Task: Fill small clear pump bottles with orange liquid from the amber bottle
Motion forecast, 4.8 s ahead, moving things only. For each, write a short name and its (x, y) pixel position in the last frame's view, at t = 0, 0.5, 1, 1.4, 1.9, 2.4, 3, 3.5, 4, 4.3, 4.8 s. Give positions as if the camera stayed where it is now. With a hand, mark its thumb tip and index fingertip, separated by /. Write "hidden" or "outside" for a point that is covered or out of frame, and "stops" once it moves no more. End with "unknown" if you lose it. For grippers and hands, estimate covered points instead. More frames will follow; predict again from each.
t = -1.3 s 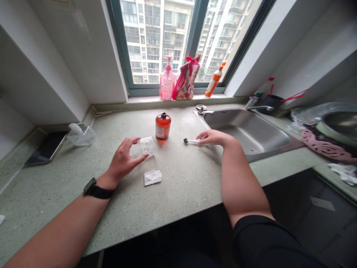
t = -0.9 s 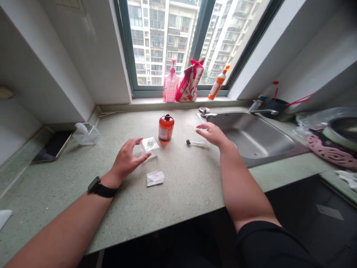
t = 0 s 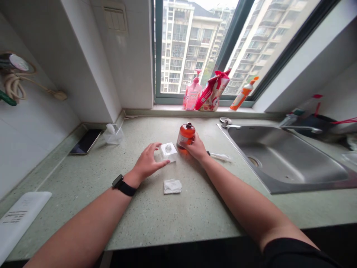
clear square bottle without pump: (168, 153) (168, 153) (167, 152) (165, 152) (161, 153) stops
right hand: (180, 144)/(186, 134) (180, 147)/(184, 135) (180, 148)/(185, 135) (182, 147)/(185, 134) (185, 147)/(184, 133) (186, 146)/(186, 134) (188, 145)/(186, 133) stops

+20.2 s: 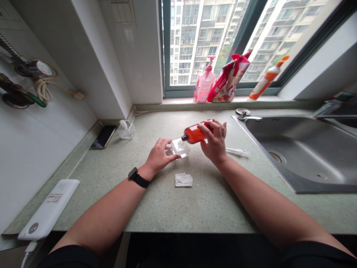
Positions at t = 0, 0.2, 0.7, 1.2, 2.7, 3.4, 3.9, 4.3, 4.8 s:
amber bottle: (197, 132) (197, 132) (197, 133) (197, 133) (196, 134) (200, 130) (228, 119) (223, 125) (220, 128)
right hand: (205, 138)/(197, 125) (205, 138)/(197, 125) (205, 138)/(197, 125) (205, 138)/(197, 125) (202, 139)/(196, 124) (198, 138)/(204, 122) (217, 126)/(231, 116) (213, 132)/(224, 124) (211, 134)/(222, 124)

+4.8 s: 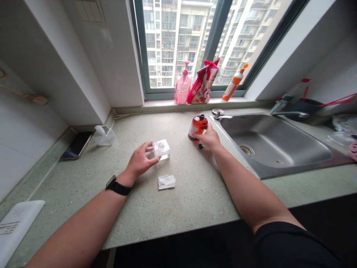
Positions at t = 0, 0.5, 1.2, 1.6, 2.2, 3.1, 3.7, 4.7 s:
folded white tissue: (167, 182) (167, 182) (165, 174) (176, 137) (167, 145) (162, 146) (166, 145) (173, 160)
right hand: (191, 134)/(201, 124) (172, 160)/(172, 162) (166, 175)/(167, 174) (178, 139)/(177, 137) (170, 148)/(162, 145) (168, 150)/(160, 149) (170, 150)/(163, 145) (174, 156)/(172, 160)

